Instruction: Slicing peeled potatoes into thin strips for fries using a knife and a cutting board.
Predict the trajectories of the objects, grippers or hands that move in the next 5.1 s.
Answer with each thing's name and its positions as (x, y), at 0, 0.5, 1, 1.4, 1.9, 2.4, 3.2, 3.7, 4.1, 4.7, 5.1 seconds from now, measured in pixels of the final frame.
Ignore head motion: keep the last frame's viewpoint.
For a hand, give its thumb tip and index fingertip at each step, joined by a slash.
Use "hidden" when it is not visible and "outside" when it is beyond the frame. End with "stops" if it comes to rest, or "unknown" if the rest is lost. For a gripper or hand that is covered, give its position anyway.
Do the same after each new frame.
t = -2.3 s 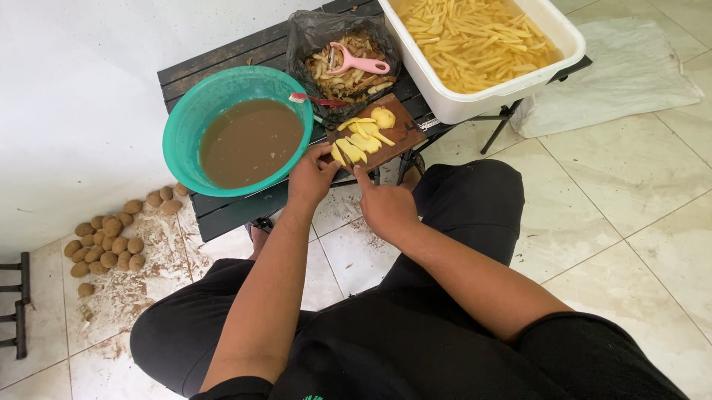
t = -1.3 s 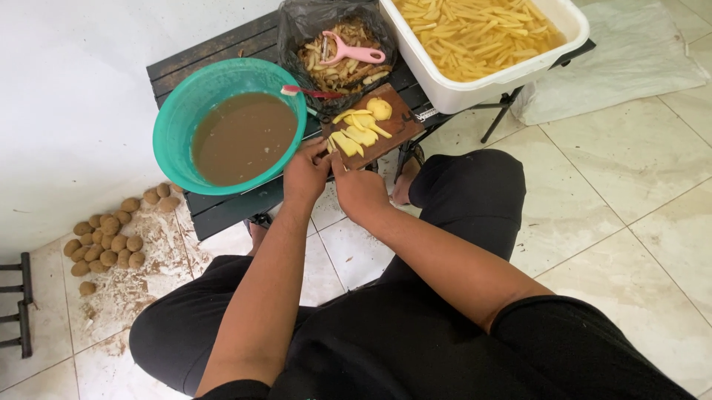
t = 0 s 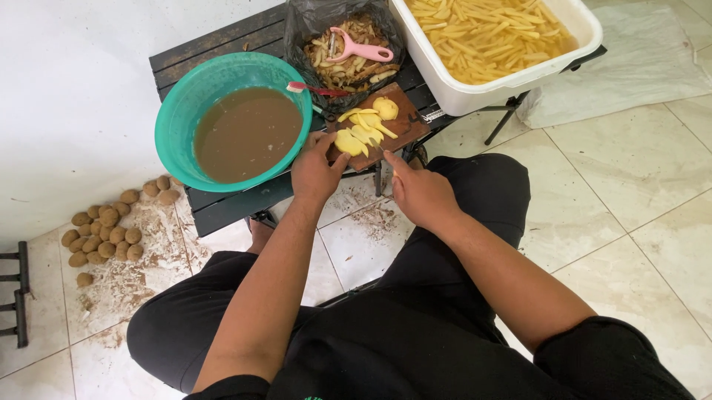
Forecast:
orange-handled knife: (384, 154) (418, 133) (426, 134) (401, 145) (347, 158) (359, 147) (362, 143) (356, 142) (353, 146) (354, 146) (349, 144)
rounded peeled potato piece: (385, 108) (385, 108) (393, 107) (350, 125) (328, 163) (336, 151) (345, 139) stops
left hand: (346, 154)/(333, 132) (385, 127)/(381, 102) (383, 118)/(398, 117) (361, 128)/(356, 110) (324, 161)/(319, 148) (334, 151)/(331, 137) (352, 145)/(342, 130) (347, 150)/(343, 131) stops
right hand: (398, 178)/(390, 153) (423, 151)/(421, 121) (428, 151)/(427, 126) (407, 167)/(402, 135) (362, 178)/(353, 148) (373, 169)/(365, 139) (377, 167)/(367, 136) (368, 166)/(359, 137) (365, 173)/(356, 143) (363, 173)/(360, 142) (356, 166)/(351, 137)

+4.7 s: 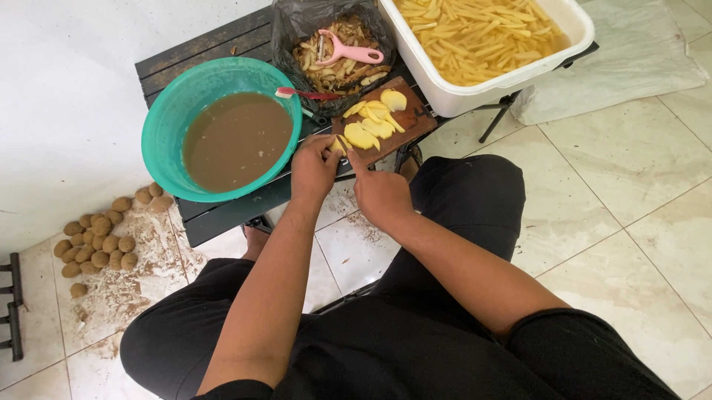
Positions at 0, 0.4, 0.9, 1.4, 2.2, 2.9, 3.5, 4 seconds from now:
orange-handled knife: (348, 152) (342, 150) (344, 151) (345, 155) (340, 151) (337, 153) (340, 152) (383, 132)
left hand: (339, 154)/(333, 140) (337, 153)/(333, 140) (337, 156)/(332, 142) (336, 156)/(331, 144) (333, 154)/(328, 144) (332, 155)/(329, 146) (331, 158)/(331, 146) (351, 140)/(346, 129)
right hand: (358, 179)/(354, 148) (350, 172)/(345, 143) (358, 179)/(354, 146) (357, 183)/(351, 150) (353, 177)/(350, 146) (352, 179)/(345, 147) (355, 176)/(353, 147) (391, 144)/(385, 125)

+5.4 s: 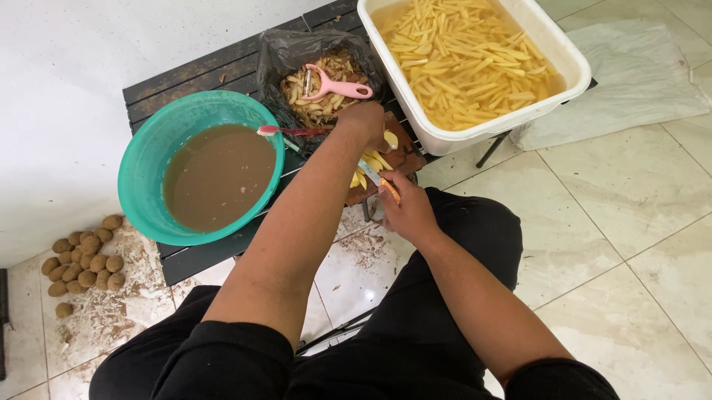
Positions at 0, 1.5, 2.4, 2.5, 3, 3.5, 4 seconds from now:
orange-handled knife: (378, 181) (337, 194) (334, 184) (334, 182) (332, 184) (335, 187) (338, 189)
flat oval potato slice: (389, 139) (309, 197) (327, 196) (329, 192) (320, 185) stops
left hand: (387, 151)/(373, 131) (310, 199)/(306, 198) (329, 213)/(324, 182) (330, 208)/(324, 184) (327, 200)/(318, 175) (323, 195)/(317, 176) (318, 197)/(313, 179)
right hand: (381, 192)/(377, 180) (354, 213)/(344, 190) (343, 208)/(339, 182) (344, 206)/(341, 180) (344, 208)/(338, 179) (348, 214)/(337, 189) (351, 216)/(345, 190)

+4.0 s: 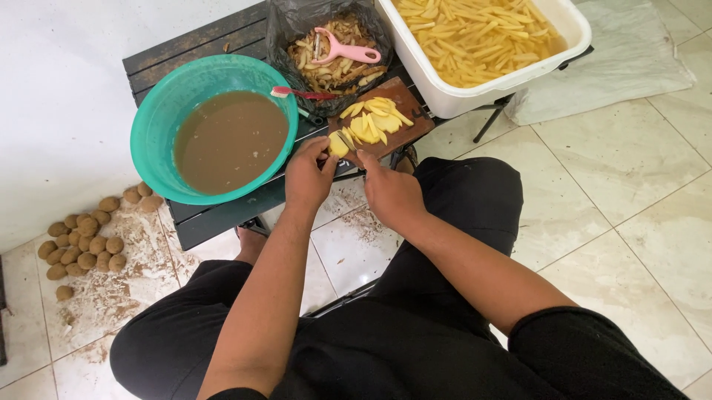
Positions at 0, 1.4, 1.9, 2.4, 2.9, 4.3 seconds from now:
orange-handled knife: (355, 149) (359, 157) (340, 147) (340, 157) (356, 164) (351, 162)
right hand: (367, 175)/(362, 150) (376, 174)/(368, 155) (349, 168)/(350, 157) (357, 183)/(347, 155) (373, 180)/(371, 155) (365, 188)/(360, 158)

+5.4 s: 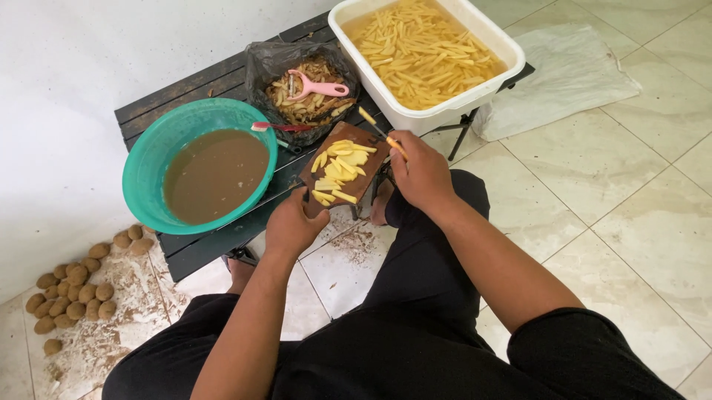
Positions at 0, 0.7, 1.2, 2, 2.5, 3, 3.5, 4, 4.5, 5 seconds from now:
orange-handled knife: (384, 136) (470, 131) (472, 105) (454, 89) (450, 95) (461, 85) (426, 92) (469, 76) (470, 66) (386, 156)
wooden cutting board: (344, 168) (342, 172) (345, 139) (397, 81) (419, 84) (414, 94) (417, 90) (410, 109) (372, 161) (355, 170)
pile of cut potato strips: (340, 170) (338, 174) (341, 141) (393, 83) (426, 73) (443, 67) (475, 58) hidden hidden hidden
left hand: (329, 216)/(305, 192) (316, 217)/(304, 202) (321, 194)/(308, 175) (365, 121)/(353, 110) (372, 112)/(372, 107) (368, 119)/(367, 114) (366, 118)/(367, 111) (352, 144)/(355, 132) (332, 227)/(327, 204) (324, 228)/(306, 196)
right hand: (394, 153)/(390, 137) (485, 135)/(478, 127) (491, 119)/(475, 104) (465, 119)/(455, 92) (469, 115)/(446, 99) (480, 103)/(460, 88) (448, 107)/(423, 94) (480, 95)/(465, 77) (479, 86)/(470, 75) (395, 166)/(380, 160)

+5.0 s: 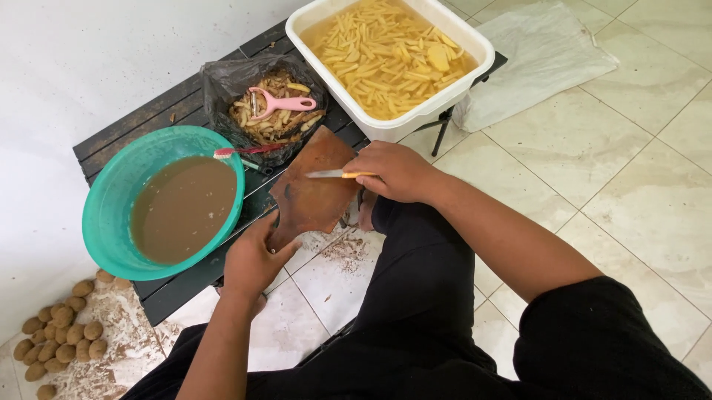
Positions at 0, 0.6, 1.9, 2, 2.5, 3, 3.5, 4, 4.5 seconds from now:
orange-handled knife: (342, 174) (317, 171) (340, 171) stops
wooden cutting board: (317, 186) (313, 178) (343, 189) stops
left hand: (297, 246)/(275, 213) (284, 218)/(272, 200) (315, 277)/(306, 281) (315, 269)/(310, 269) (388, 133)/(379, 106) (396, 103)/(375, 66) (397, 66)/(392, 71) (384, 80)/(376, 83) (397, 100)/(396, 89)
right hand: (362, 175)/(345, 170) (325, 166)/(331, 170) (349, 52)/(345, 48) (388, 62)/(382, 50) (381, 93)/(394, 51) (410, 60)/(403, 47) (409, 57)/(412, 62) (414, 57)/(412, 60) (414, 63)/(419, 67)

